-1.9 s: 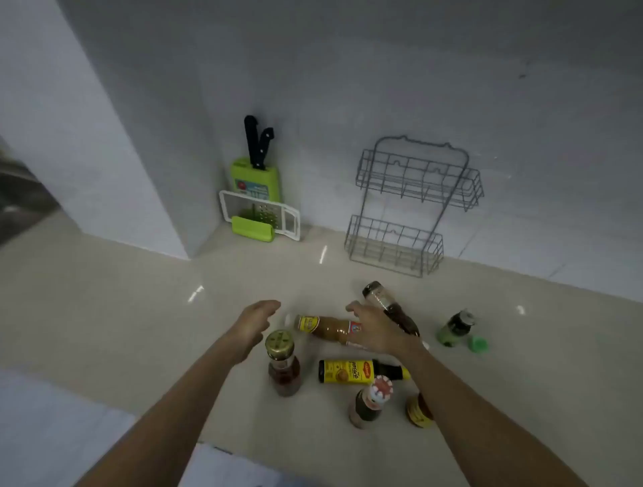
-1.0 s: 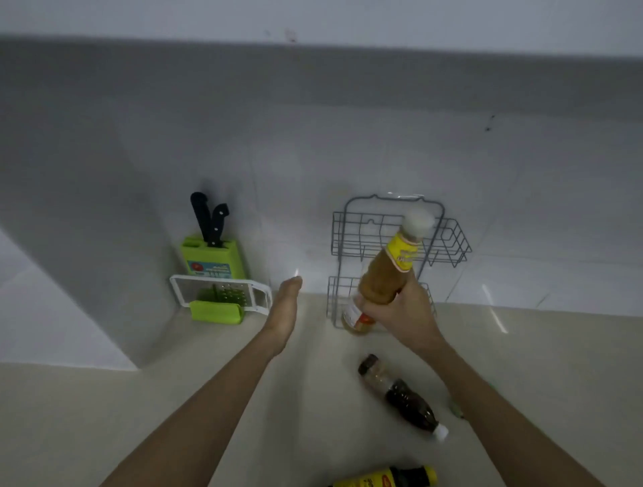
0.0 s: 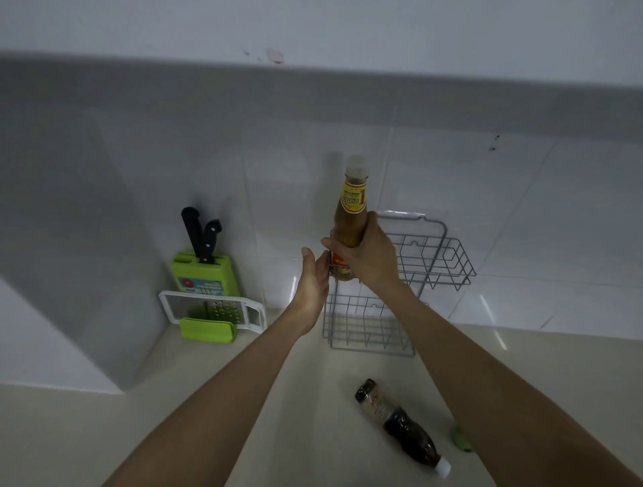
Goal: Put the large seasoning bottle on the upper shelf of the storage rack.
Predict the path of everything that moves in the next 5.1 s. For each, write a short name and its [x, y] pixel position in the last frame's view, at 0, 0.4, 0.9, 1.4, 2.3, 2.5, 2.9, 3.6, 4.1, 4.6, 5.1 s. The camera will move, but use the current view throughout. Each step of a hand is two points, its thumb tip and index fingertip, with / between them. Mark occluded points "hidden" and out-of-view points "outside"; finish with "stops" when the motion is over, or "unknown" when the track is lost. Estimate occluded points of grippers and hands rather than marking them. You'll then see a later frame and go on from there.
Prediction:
dark sauce bottle with white cap: [402, 427] [402, 427] [397, 412] [389, 381] [387, 236] [384, 239] stops
Maggi bottle with yellow cap: outside outside outside outside outside outside outside outside outside outside [387, 392]
left hand: [307, 248]/[328, 251] [331, 315]/[334, 305] [342, 363]/[357, 354] [336, 351]/[345, 340] [358, 262]/[338, 232] [355, 260]/[336, 233] [355, 267]/[335, 235] [348, 282]/[333, 237] [318, 384]/[333, 367] [311, 405]/[327, 388] [317, 352]/[320, 326]
right hand: [321, 237]/[356, 222] [381, 357]/[389, 349] [413, 443]/[419, 396] [384, 375]/[397, 366] [378, 199]/[396, 198] [371, 202]/[393, 207] [378, 243]/[383, 216] [372, 241]/[388, 230] outside outside/[403, 481] [399, 354]/[392, 340]

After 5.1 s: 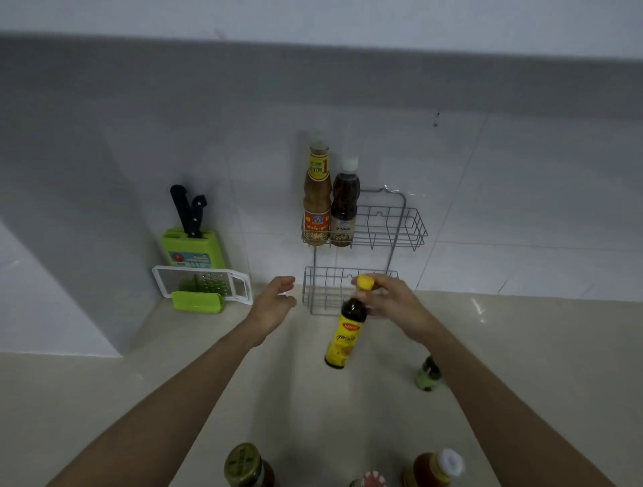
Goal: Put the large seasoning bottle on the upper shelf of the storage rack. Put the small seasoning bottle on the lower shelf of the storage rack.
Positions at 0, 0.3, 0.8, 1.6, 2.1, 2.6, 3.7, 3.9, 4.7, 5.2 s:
Maggi bottle with yellow cap: [349, 326] [393, 191] [370, 207] stops
red sauce bottle with gold cap: [249, 469] [249, 469] [249, 469] [249, 469] [249, 469] [249, 469] [289, 391] [291, 392] [288, 388] [300, 391]
left hand: [292, 300]/[295, 281] [313, 227]/[288, 204] [333, 230]/[309, 198] [326, 240]/[300, 206] [298, 263]/[292, 237] outside/[240, 428] [300, 393]/[313, 379] [305, 391]/[311, 379] [308, 389]/[310, 380] [317, 395]/[320, 386]
right hand: [358, 294]/[353, 284] [410, 156]/[410, 142] [371, 175]/[372, 166] [359, 209]/[377, 193] [361, 241]/[372, 213] [249, 427]/[250, 403] [307, 331]/[278, 315] [300, 335]/[280, 316] [292, 348]/[302, 322] [298, 348]/[314, 319]

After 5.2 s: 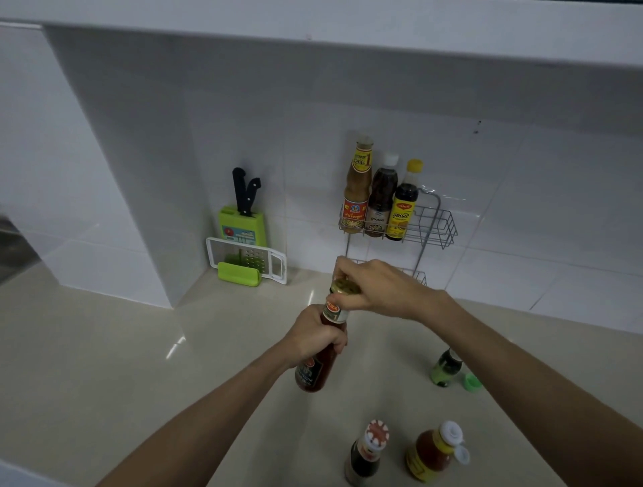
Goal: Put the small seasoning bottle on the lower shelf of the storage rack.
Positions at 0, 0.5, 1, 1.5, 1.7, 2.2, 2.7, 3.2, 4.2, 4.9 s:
red sauce bottle with gold cap: [323, 343] [317, 341] [313, 349] [320, 330] [328, 309] [353, 296] [358, 256] [351, 258] [346, 263] [346, 263]
left hand: [336, 350]/[341, 343] [337, 343]/[333, 335] [328, 356]/[329, 346] [339, 332]/[338, 315] [335, 355]/[334, 321] [358, 336]/[353, 308] [331, 291]/[329, 269] [328, 291]/[337, 273] [320, 322]/[330, 300] [394, 467]/[388, 455]
right hand: [327, 301]/[343, 283] [331, 284]/[345, 278] [328, 294]/[336, 283] [322, 270]/[333, 284] [332, 241]/[343, 258] [344, 294]/[351, 280] [347, 265]/[358, 249] [341, 264]/[351, 255] [366, 284]/[367, 271] [364, 440]/[371, 421]

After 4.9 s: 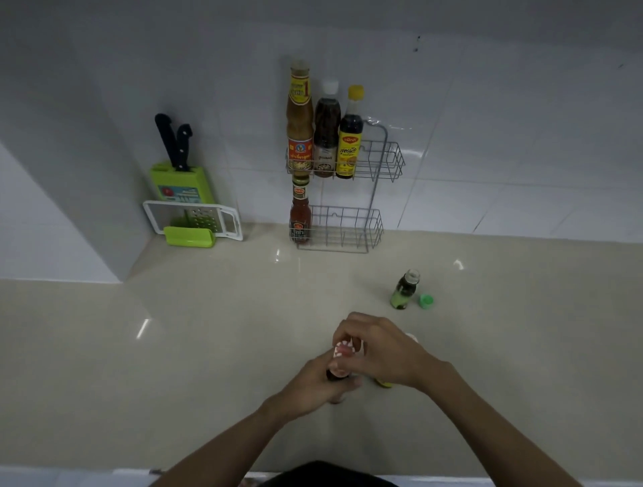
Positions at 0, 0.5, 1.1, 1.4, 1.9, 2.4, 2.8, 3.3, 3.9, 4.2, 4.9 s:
dark sauce bottle with red and white cap: [341, 370] [321, 314] [306, 277] [302, 270] [312, 273] [303, 266] [307, 283] [295, 294] [303, 267] [322, 234] [334, 210]
left hand: [361, 381]/[356, 374] [342, 306]/[339, 308] [330, 258]/[328, 263] [327, 255]/[324, 260] [338, 258]/[335, 263] [329, 254]/[325, 259] [331, 278]/[328, 279] [320, 291]/[315, 292] [329, 261]/[322, 254] [325, 285]/[326, 269] [316, 252]/[301, 227]
right hand: [331, 364]/[336, 348] [329, 260]/[307, 256] [302, 193]/[329, 212] [295, 207]/[311, 202] [309, 204]/[324, 201] [310, 212]/[328, 215] [314, 219]/[330, 223] [292, 230]/[314, 227] [305, 212]/[317, 223] [313, 171]/[325, 182] [324, 219]/[336, 197]

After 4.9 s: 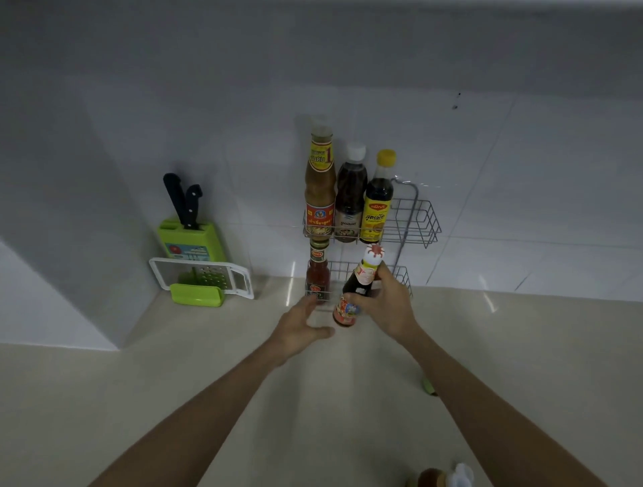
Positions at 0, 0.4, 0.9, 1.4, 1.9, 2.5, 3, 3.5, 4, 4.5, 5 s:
dark sauce bottle with red and white cap: [358, 286] [350, 272] [340, 276] stops
orange chili sauce bottle with yellow label: [440, 478] [440, 478] [440, 478] [440, 478] [440, 478] [432, 481] [389, 457] outside outside [346, 475] [359, 448]
white bottle cap: [462, 471] [462, 471] [462, 471] [462, 471] [462, 471] [465, 472] [425, 401] [420, 431] hidden hidden hidden
left hand: [336, 335]/[319, 298] [322, 298]/[299, 264] [320, 303]/[319, 272] [319, 302]/[313, 268] [365, 409]/[380, 370] outside/[453, 479] [426, 469]/[417, 455] outside outside outside/[373, 481] [387, 467]/[374, 455]
right hand: [346, 298]/[360, 270] [339, 284]/[348, 269] [336, 285]/[345, 266] [344, 288]/[353, 266] [443, 381]/[425, 368] [466, 476]/[460, 463] [432, 400]/[419, 387] [403, 436]/[425, 427] [414, 431]/[430, 433] [395, 414]/[414, 421] [400, 408]/[415, 417]

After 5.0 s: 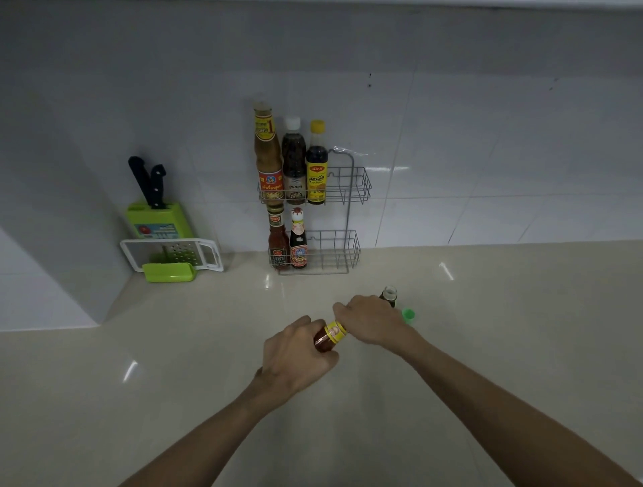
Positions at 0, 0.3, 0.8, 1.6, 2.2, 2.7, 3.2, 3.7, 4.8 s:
orange chili sauce bottle with yellow label: [313, 350] [320, 337] [315, 298] [320, 235] [316, 241] stops
small dark bottle with green label: [388, 297] [388, 297] [388, 297] [388, 297] [388, 297] [388, 297] [388, 297] [385, 291] [332, 298]
green bottle cap: [408, 316] [408, 316] [408, 316] hidden hidden hidden [408, 306] [410, 288] [351, 268]
white bottle cap: hidden hidden [321, 248] [322, 217] stops
left hand: [331, 350]/[321, 343] [327, 366]/[324, 337] [325, 326]/[308, 305] [313, 259]/[301, 232] [310, 262]/[300, 234] [310, 265]/[296, 238] [372, 313]/[368, 284] [388, 308]/[383, 298] [347, 310]/[347, 298]
right hand: [340, 311]/[352, 317] [329, 275]/[359, 282] [301, 284]/[318, 270] [314, 237]/[320, 225] [307, 240]/[321, 229] [330, 241]/[332, 224] [412, 321]/[401, 304] [409, 309]/[404, 292] [343, 276]/[343, 273]

